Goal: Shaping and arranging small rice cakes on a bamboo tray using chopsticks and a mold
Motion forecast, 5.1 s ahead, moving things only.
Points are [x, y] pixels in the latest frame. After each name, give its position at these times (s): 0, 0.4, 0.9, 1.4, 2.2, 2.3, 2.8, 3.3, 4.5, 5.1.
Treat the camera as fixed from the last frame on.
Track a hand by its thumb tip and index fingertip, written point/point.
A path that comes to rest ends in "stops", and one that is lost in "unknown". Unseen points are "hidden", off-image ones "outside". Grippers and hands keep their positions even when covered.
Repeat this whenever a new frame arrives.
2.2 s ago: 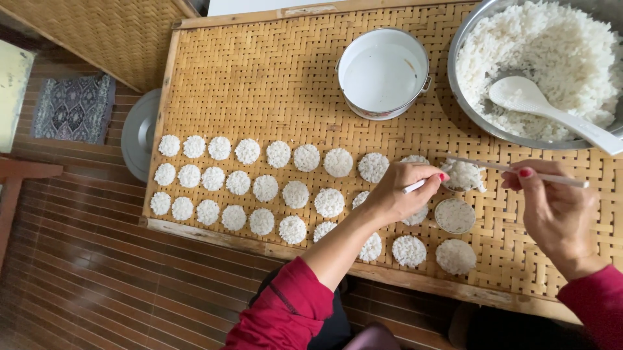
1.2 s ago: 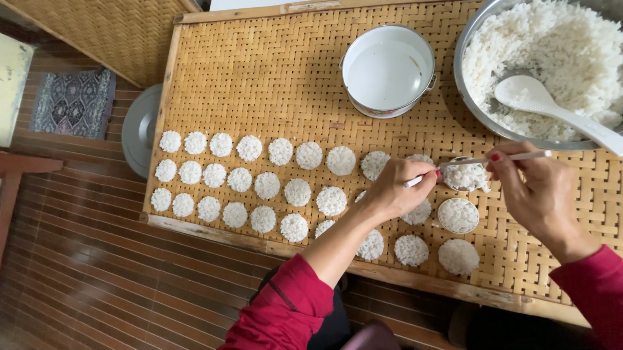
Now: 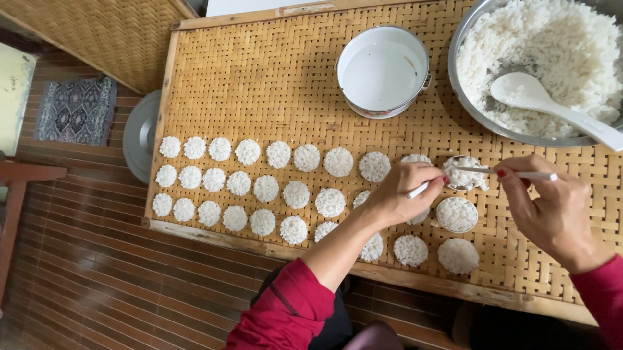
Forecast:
white chopstick: [424, 186] [424, 186] [424, 174] [425, 175] [457, 208] [458, 209] [449, 204] [456, 209] [452, 208] [460, 215]
white chopstick: [504, 172] [518, 171] [512, 161] [531, 160] [560, 181] [562, 183] [555, 186] [549, 188] [548, 186] [553, 189]
left hand: [442, 183]/[446, 187] [443, 183]/[448, 186] [437, 173]/[444, 170] [441, 172]/[451, 169] [470, 211]/[475, 212] [469, 212]/[473, 213] [467, 203]/[473, 202] [469, 210]/[472, 210] [466, 206]/[469, 206] [472, 213]/[474, 215]
right hand: [506, 168]/[503, 169] [527, 163]/[519, 165] [516, 157]/[514, 156] [538, 157]/[531, 158] [567, 176]/[562, 176] [567, 177]/[560, 177] [562, 176]/[555, 178] [553, 182]/[551, 181] [556, 179]/[546, 180] [560, 182]/[557, 182]

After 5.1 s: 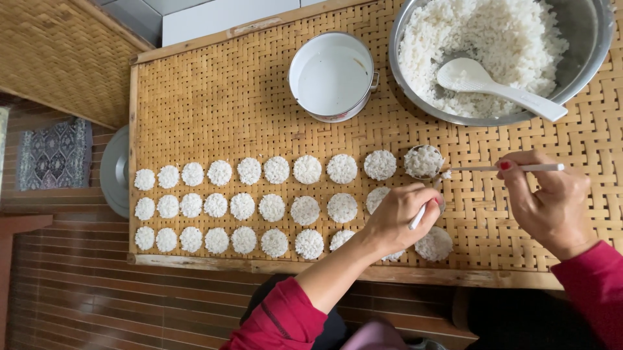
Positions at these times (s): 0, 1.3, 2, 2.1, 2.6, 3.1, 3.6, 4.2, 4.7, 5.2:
white chopstick: [424, 206] [405, 195] [384, 178] [380, 178] [376, 193] stops
white chopstick: [504, 168] [505, 169] [513, 164] [519, 165] [503, 165] [509, 163] [505, 164] [492, 164] [496, 159] [493, 155]
left hand: [435, 203]/[438, 205] [417, 190]/[423, 194] [393, 179]/[391, 176] [391, 178]/[388, 175] [384, 195]/[384, 193] stops
right hand: [510, 161]/[507, 161] [505, 161]/[501, 164] [530, 155]/[520, 159] [533, 156]/[521, 161] [517, 159]/[506, 160] [534, 155]/[526, 159] [521, 156]/[512, 162] [506, 156]/[496, 159] [511, 152]/[503, 153] [512, 148]/[506, 152]

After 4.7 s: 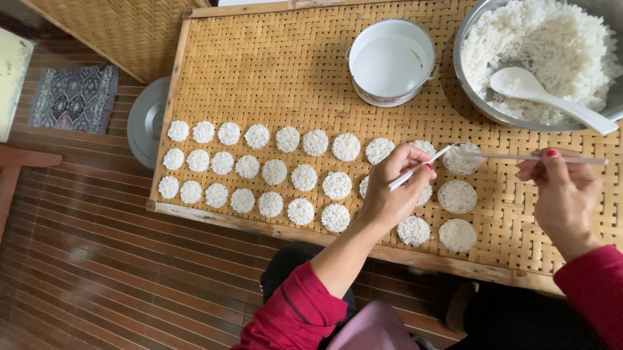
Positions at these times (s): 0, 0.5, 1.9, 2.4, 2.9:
right hand: [549, 153]/[541, 153] [551, 150]/[544, 152] [545, 146]/[541, 147] [535, 149]/[530, 150] [533, 151]/[526, 151]

